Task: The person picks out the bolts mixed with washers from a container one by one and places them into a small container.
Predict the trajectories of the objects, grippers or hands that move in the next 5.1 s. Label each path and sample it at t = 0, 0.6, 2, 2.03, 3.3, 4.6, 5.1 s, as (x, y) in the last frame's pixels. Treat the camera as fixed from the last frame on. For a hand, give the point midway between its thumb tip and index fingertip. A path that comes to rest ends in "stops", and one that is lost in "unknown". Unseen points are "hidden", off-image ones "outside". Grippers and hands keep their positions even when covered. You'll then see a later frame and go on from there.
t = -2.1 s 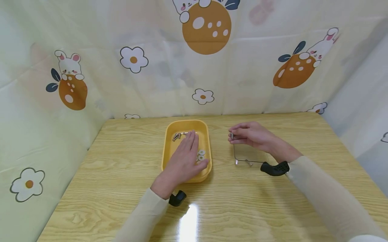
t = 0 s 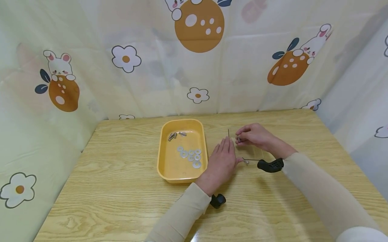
left hand: (241, 148) (241, 148) (237, 142) (236, 142) (190, 145) (179, 154) unknown
right hand: (242, 134) (241, 135) (236, 126) (235, 126) (209, 126) (190, 128) (190, 128)

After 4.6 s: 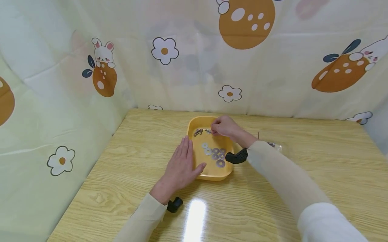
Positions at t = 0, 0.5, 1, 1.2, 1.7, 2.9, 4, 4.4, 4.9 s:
silver metal bolt: (209, 131) (209, 131) (206, 131) (205, 132) (205, 133) (205, 132) (198, 132) (194, 132) (194, 135)
right hand: (217, 127) (216, 126) (214, 131) (211, 131) (212, 134) (213, 130) (204, 129) (201, 129) (200, 130)

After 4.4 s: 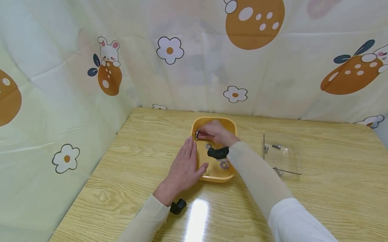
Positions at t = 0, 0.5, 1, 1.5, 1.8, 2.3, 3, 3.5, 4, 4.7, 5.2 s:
silver metal bolt: (198, 133) (198, 135) (200, 134) (205, 131) (208, 130) (215, 129) (235, 131) (252, 134) (264, 138) (278, 144) (276, 146)
right hand: (205, 130) (203, 131) (206, 130) (211, 127) (214, 126) (220, 126) (239, 127) (256, 130) (268, 133) (281, 138) (281, 143)

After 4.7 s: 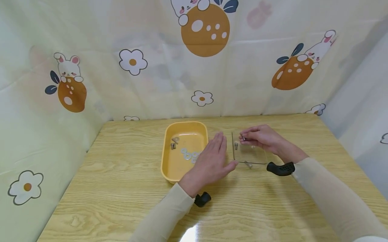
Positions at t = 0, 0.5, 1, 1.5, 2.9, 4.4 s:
silver metal bolt: (244, 138) (243, 141) (241, 144) (239, 147) stops
left hand: (236, 147) (248, 150) (244, 150) (244, 151) (229, 144) (184, 148)
right hand: (247, 133) (247, 137) (246, 140) (245, 140) (237, 131) (197, 135)

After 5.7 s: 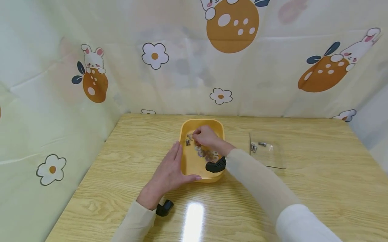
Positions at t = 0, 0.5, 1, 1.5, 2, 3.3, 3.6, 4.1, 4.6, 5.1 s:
right hand: (199, 136) (194, 136) (193, 137) (193, 138) (194, 144) (199, 145) (200, 142) (196, 140) (191, 141) (190, 143)

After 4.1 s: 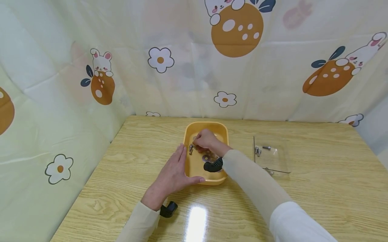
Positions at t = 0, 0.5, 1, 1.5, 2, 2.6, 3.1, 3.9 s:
silver metal bolt: (193, 147) (190, 148) (190, 150) (190, 148) (194, 146) (200, 142) (210, 139) (230, 140)
right hand: (200, 143) (195, 144) (194, 145) (194, 146) (199, 143) (205, 137) (215, 134) (234, 135)

